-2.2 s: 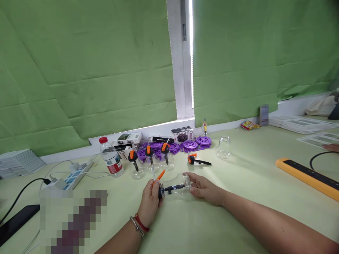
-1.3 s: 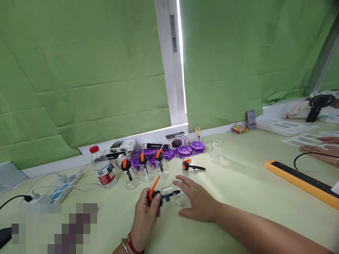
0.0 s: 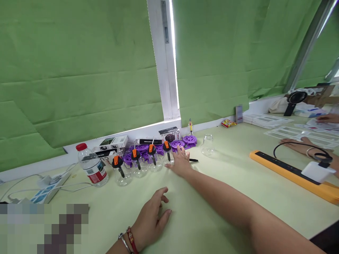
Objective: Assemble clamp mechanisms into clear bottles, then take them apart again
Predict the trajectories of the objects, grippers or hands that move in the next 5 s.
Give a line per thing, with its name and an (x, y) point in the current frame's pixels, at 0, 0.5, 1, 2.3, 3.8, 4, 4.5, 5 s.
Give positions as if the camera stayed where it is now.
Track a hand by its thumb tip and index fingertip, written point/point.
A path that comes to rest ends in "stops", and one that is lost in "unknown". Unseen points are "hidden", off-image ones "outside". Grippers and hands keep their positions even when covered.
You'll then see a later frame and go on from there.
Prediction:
clear plastic bottle: (208, 145) (208, 145) (208, 145) hidden (190, 178) (184, 181) (178, 188) (177, 188)
black and orange pump head: (179, 160) (179, 160) (185, 166) (161, 200) (152, 192) (153, 193) (156, 195) (156, 195)
left hand: (166, 211)/(167, 190) (166, 212)/(167, 191) (166, 211)/(167, 191) (164, 208)/(164, 189) (155, 198)/(155, 182) (156, 200)/(155, 183) (159, 204)/(159, 184) (159, 203)/(159, 184)
right hand: (165, 163)/(172, 155) (171, 168)/(176, 150) (192, 172)/(188, 169) unknown

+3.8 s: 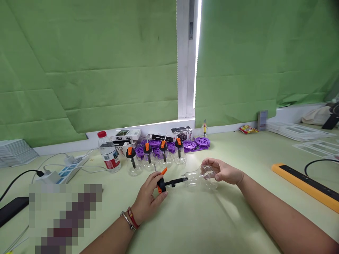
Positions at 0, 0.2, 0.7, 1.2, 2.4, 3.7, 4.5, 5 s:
clear plastic bottle: (201, 179) (195, 180) (189, 187) (188, 186) (187, 185) (187, 184) (186, 182) (186, 180)
left hand: (164, 192)/(165, 177) (165, 194)/(165, 178) (167, 199)/(169, 179) (167, 198)/(169, 179) unknown
right hand: (216, 179)/(205, 166) (211, 184)/(200, 169) (206, 191)/(194, 173) (200, 185)/(192, 174) (197, 183)/(188, 177) (197, 172)/(188, 175) (196, 174)/(187, 172) (199, 183)/(187, 166)

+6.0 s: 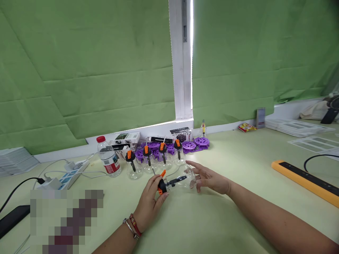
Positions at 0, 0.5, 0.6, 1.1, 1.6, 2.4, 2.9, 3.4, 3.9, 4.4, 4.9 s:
clear plastic bottle: (184, 179) (186, 183) (186, 182) (185, 181) (185, 181) (186, 183) stops
right hand: (197, 181)/(187, 163) (196, 175)/(190, 179) (197, 175)/(190, 178) (197, 179)/(186, 169) (198, 185)/(187, 165) (198, 186)/(187, 167) (196, 173)/(187, 177) (196, 178)/(188, 181) (199, 190)/(187, 169) (196, 183)/(188, 179) (194, 177)/(188, 180)

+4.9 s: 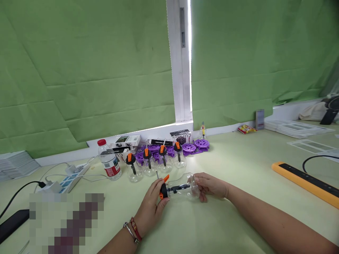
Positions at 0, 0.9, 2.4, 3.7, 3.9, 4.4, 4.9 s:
clear plastic bottle: (185, 187) (184, 186) (184, 186) (197, 177) (199, 163) (197, 162) (195, 160)
black and orange pump head: (164, 190) (163, 190) (163, 190) (187, 166) (199, 146) (197, 148) (195, 147)
left hand: (165, 198)/(166, 180) (165, 198)/(165, 180) (165, 197)/(165, 179) (163, 195)/(158, 176) (149, 182)/(139, 167) (138, 176)/(128, 167) (138, 176)/(129, 168)
right hand: (194, 180)/(188, 183) (194, 184)/(185, 175) (195, 189)/(186, 170) (201, 186)/(195, 166) (202, 169)/(201, 157) (200, 168)/(200, 156) (199, 166)/(200, 154)

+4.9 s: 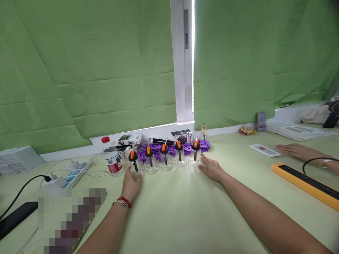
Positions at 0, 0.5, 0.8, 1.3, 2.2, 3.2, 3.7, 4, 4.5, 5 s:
clear plastic bottle: (137, 170) (136, 171) (136, 179) (152, 202) (159, 213) (155, 216) (154, 216) (153, 208) (152, 207) (160, 195)
black and orange pump head: (133, 157) (133, 158) (132, 164) (148, 184) (156, 178) (153, 187) (152, 188) (147, 184) (147, 184) (140, 184)
small metal nozzle tip: hidden hidden hidden hidden (180, 168) (176, 175) (175, 175) (174, 178) hidden hidden
left hand: (140, 173)/(131, 165) (142, 173)/(132, 167) (141, 180)/(135, 173) (150, 207)/(157, 190) (159, 193)/(164, 192) (157, 180)/(155, 184) (155, 180)/(155, 186) (151, 177)/(150, 181) (147, 175)/(150, 182) (141, 175)/(145, 178)
right hand: (199, 165)/(201, 154) (199, 166)/(203, 152) (203, 161)/(206, 150) (185, 167)/(183, 173) (178, 165)/(182, 172) (174, 173)/(177, 175) (175, 175)/(175, 174) (176, 179)/(175, 181) (174, 179)/(173, 176) (166, 188)/(165, 192)

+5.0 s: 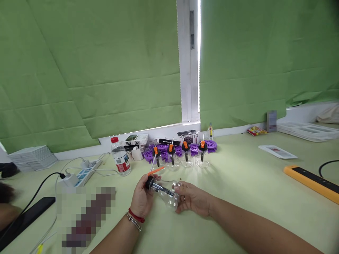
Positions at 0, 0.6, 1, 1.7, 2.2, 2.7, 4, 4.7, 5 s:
clear plastic bottle: (169, 193) (170, 185) (172, 185) (177, 190) (238, 167) (222, 158) stops
black and orange pump head: (150, 183) (151, 185) (152, 184) (157, 187) (156, 187) (157, 187) (164, 185) stops
left hand: (150, 174)/(154, 177) (150, 171)/(153, 185) (150, 172)/(154, 184) (154, 174)/(155, 186) (153, 172)/(156, 184) (156, 174)/(159, 185) (171, 190)/(166, 181) (177, 199)/(168, 184) (176, 193)/(166, 184)
right hand: (175, 188)/(173, 191) (179, 193)/(175, 169) (180, 184)/(177, 168) (186, 204)/(176, 183) (234, 173)/(242, 164) (218, 163)/(227, 153) (175, 197)/(177, 204) (174, 192)/(175, 187) (176, 193)/(175, 189)

